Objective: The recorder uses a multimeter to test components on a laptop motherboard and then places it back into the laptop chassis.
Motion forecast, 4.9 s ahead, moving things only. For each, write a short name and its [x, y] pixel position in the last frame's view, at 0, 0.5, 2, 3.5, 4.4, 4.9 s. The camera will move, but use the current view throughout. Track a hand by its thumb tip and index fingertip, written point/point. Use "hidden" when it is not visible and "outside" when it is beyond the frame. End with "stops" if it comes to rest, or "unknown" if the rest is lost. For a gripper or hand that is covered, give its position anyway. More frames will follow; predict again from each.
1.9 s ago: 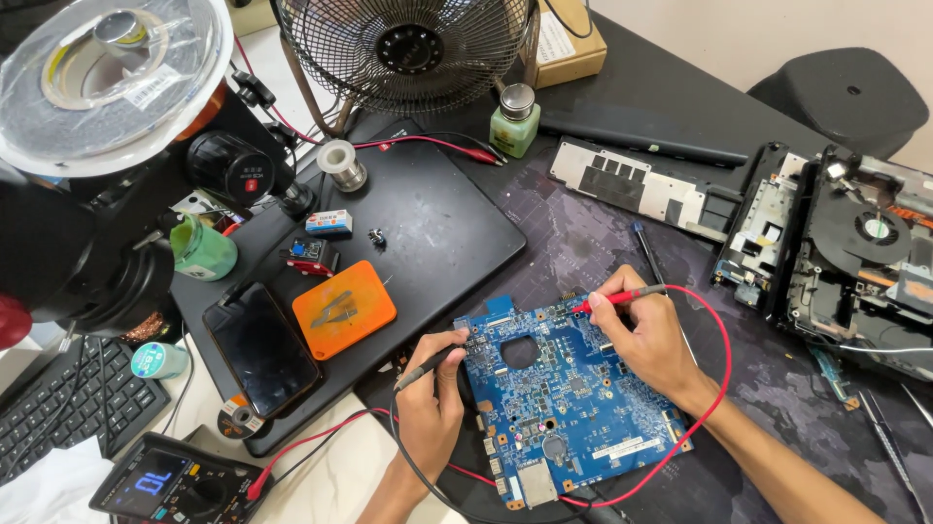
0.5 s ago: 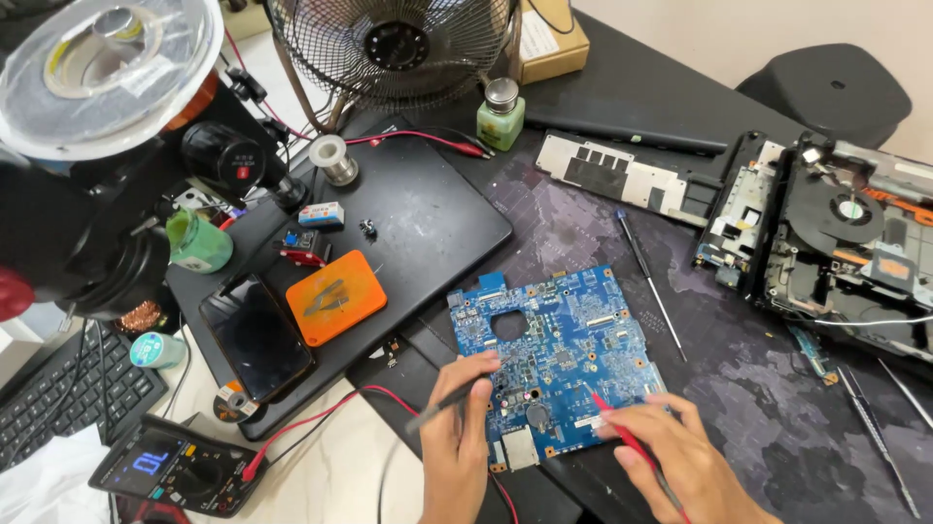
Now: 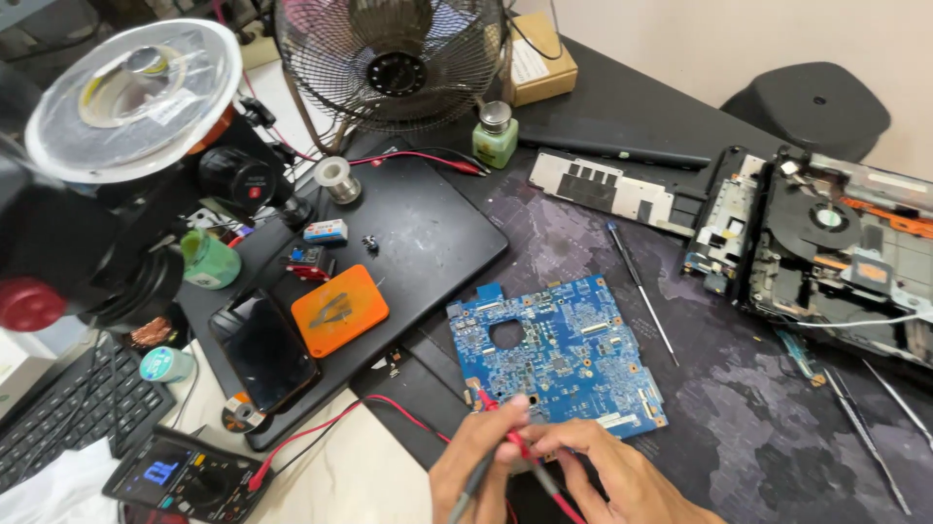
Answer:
red multimeter probe: [525, 450] [573, 413] [578, 371] [558, 334] [582, 283] [582, 283]
black multimeter probe: [475, 477] [718, 474] [695, 388] [591, 346] [571, 274] [571, 274]
left hand: [514, 442]/[516, 408] [612, 493]/[614, 415] [591, 374]/[592, 362] [478, 413]/[474, 373] [345, 449]/[340, 414] [354, 448]/[359, 424]
right hand: [559, 465]/[548, 439] [648, 439]/[667, 426] [640, 380]/[645, 369] [571, 321]/[572, 318] [374, 462]/[362, 423] [400, 432]/[389, 433]

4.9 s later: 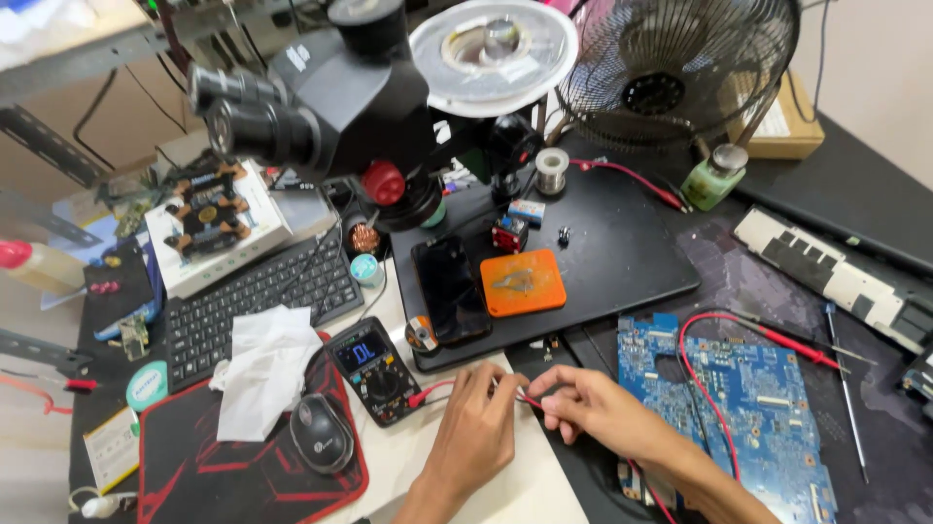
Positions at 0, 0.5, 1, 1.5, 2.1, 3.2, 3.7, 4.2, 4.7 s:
red multimeter probe: [799, 348] [799, 348] [799, 348] [799, 348] [799, 348] [799, 348] [799, 348] [866, 383] outside
left hand: [506, 403]/[521, 383] [504, 404]/[520, 383] [519, 402]/[514, 396] [507, 409]/[517, 398] [506, 421]/[522, 412] [649, 413]/[639, 406] [586, 385]/[582, 402] [466, 352]/[480, 378] [431, 315]/[451, 336]
right hand: [544, 408]/[529, 404] [534, 401]/[535, 397] [550, 410]/[545, 390] [604, 453]/[600, 426] [667, 396]/[676, 373] [659, 398]/[668, 379] [635, 407]/[657, 429] [864, 285]/[894, 293] [879, 367]/[880, 350]

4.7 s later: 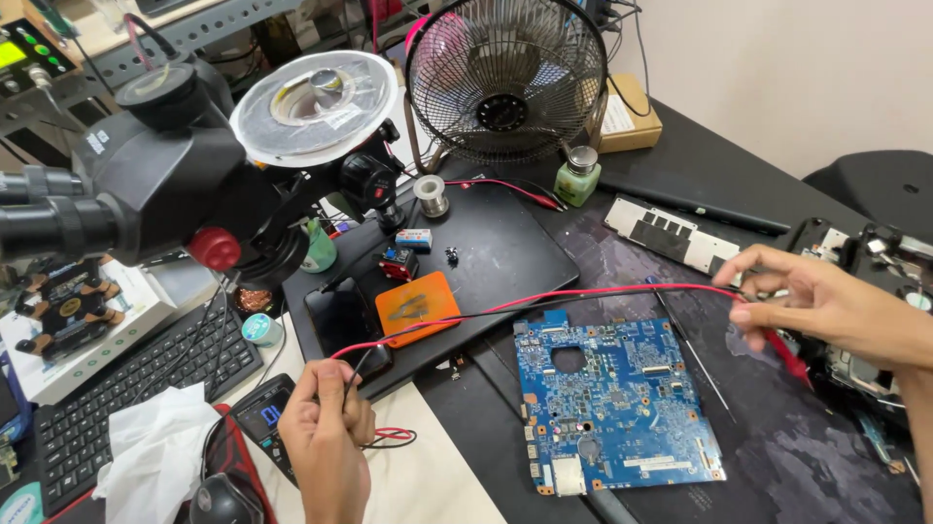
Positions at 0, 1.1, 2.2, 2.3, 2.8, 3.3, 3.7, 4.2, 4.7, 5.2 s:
red multimeter probe: [784, 354] [572, 296] [572, 296] [572, 296] [632, 265] [704, 226] [585, 252] [602, 256] stops
black multimeter probe: hidden [777, 280] [606, 259] [606, 259] [606, 259] [606, 259] [606, 259] [658, 238] [701, 220] [579, 255]
left hand: [328, 363]/[354, 379] [423, 369]/[431, 393] [387, 362]/[394, 394] [382, 362]/[389, 391] [369, 356]/[376, 385] [385, 357]/[390, 389] [387, 361]/[392, 393] [387, 357]/[393, 390] [398, 362]/[403, 393] [402, 364]/[406, 395]
right hand: [735, 319]/[735, 304] [719, 278]/[687, 272] [621, 373]/[609, 341] [628, 355]/[626, 340] [794, 251]/[800, 259] [653, 270]/[615, 263] [635, 306]/[616, 286] [657, 332]/[632, 316] [658, 273]/[642, 261] [608, 283]/[605, 252]

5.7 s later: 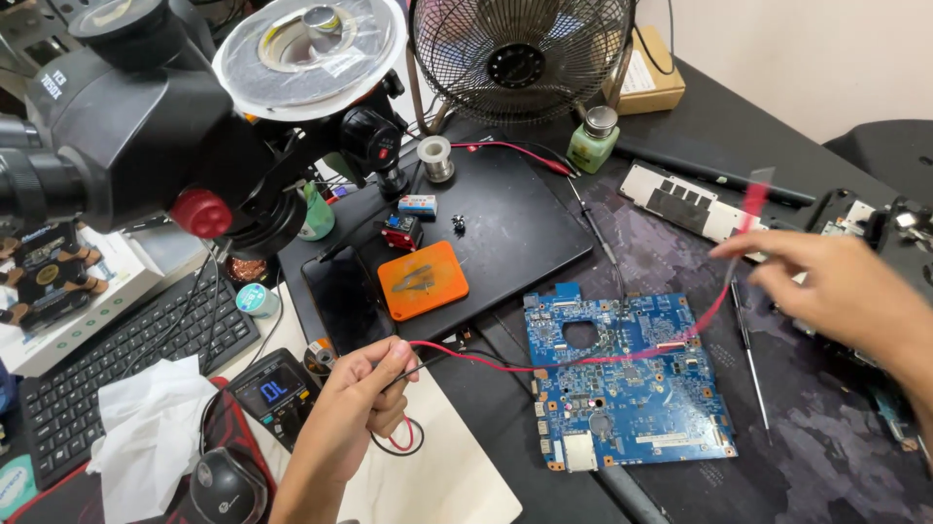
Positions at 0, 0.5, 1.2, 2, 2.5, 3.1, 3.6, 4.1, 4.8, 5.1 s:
red multimeter probe: [752, 207] [846, 186] [790, 249] [702, 348] [828, 322] [748, 342] [685, 358] [653, 350] [649, 371] [652, 372]
black multimeter probe: [595, 230] [595, 230] [595, 230] [657, 416] [337, 409] [297, 460] [491, 350] [499, 357] [534, 379] [530, 376]
left hand: [398, 345]/[404, 377] [405, 348]/[409, 379] [397, 343]/[416, 376] [628, 473]/[613, 425] [341, 421]/[340, 397] [328, 448]/[276, 438] [516, 345]/[516, 342] [528, 354]/[528, 348] [558, 381]/[557, 373] [552, 377]/[554, 372]
right hand: [750, 274]/[727, 258] [846, 203]/[836, 212] [645, 270]/[614, 257] [673, 366]/[672, 363] [877, 234]/[849, 232] outside/[846, 309] [695, 334]/[640, 337] [622, 365]/[611, 351] [624, 386]/[625, 377] [625, 388]/[627, 378]

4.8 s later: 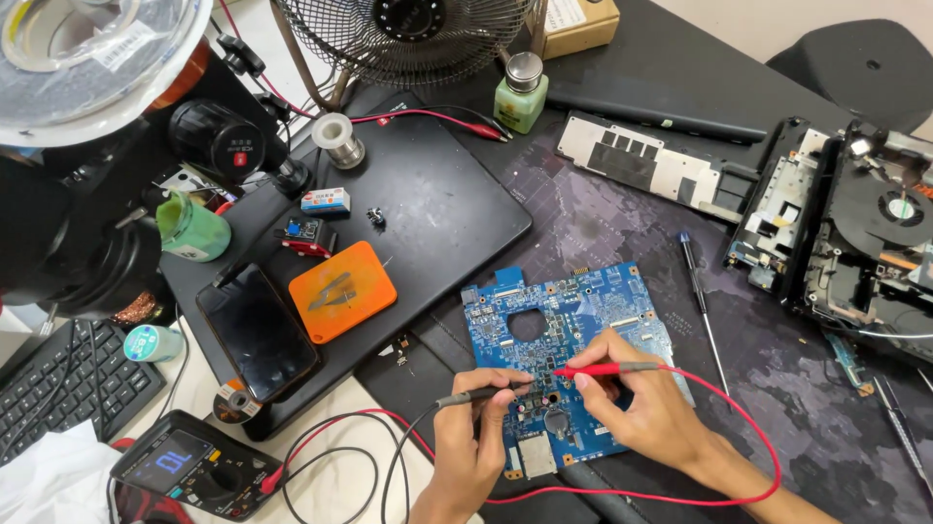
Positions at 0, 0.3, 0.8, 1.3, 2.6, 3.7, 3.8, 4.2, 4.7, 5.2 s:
blue laptop motherboard: [566, 368] [566, 368] [566, 368] [566, 368] [566, 368] [566, 368] [577, 383] [573, 390] [469, 392] [462, 385]
red multimeter probe: [601, 370] [604, 371] [603, 371] [604, 375] [604, 373] [655, 349] [676, 334] [695, 329] [553, 328] [532, 336]
black multimeter probe: [478, 393] [475, 388] [477, 391] [480, 389] [482, 391] [460, 394] [448, 400] [448, 412] [356, 453] [317, 480]
left hand: [505, 390]/[503, 381] [499, 386]/[501, 379] [505, 387]/[505, 382] [507, 383]/[508, 379] [510, 388]/[510, 384] [490, 389]/[492, 383] [478, 392]/[483, 384] [478, 406]/[488, 405] [382, 441]/[391, 435] [350, 456]/[354, 440]
right hand: [579, 381]/[579, 368] [580, 383]/[582, 370] [579, 383]/[582, 371] [575, 388]/[576, 375] [578, 386]/[581, 377] [615, 359]/[609, 345] [643, 344]/[632, 329] [641, 356]/[662, 350] [511, 360]/[529, 346] [525, 362]/[522, 316]

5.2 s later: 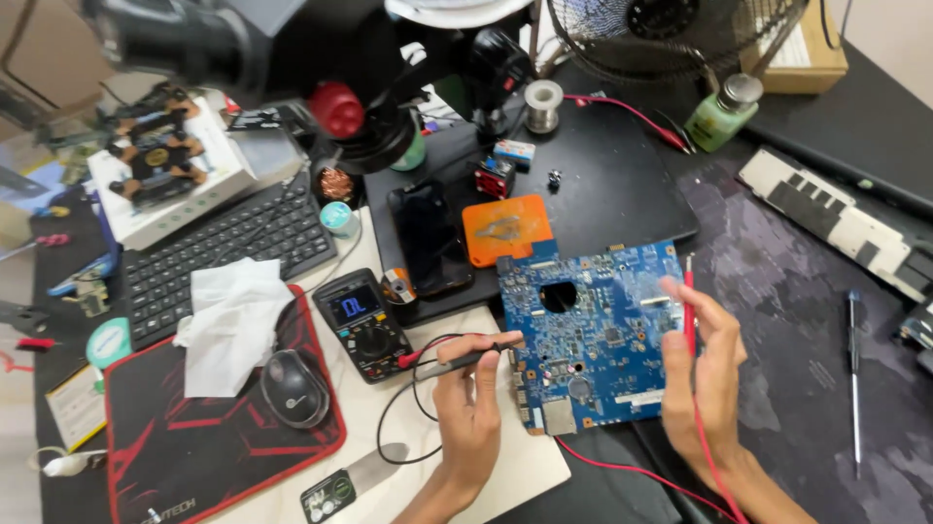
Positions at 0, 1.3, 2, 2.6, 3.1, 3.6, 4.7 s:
red multimeter probe: [688, 313] [632, 375] [634, 378] [633, 379] [632, 382] [629, 382] [637, 380]
black multimeter probe: [459, 361] [507, 367] [508, 367] [514, 372] [516, 378] [522, 383] [512, 348]
left hand: [493, 353]/[498, 342] [534, 365]/[533, 356] [536, 366]/[535, 357] [542, 369]/[539, 361] [547, 370]/[547, 363] [551, 373]/[551, 362] [543, 350]/[539, 348]
right hand: [673, 333]/[683, 294] [610, 377]/[610, 361] stops

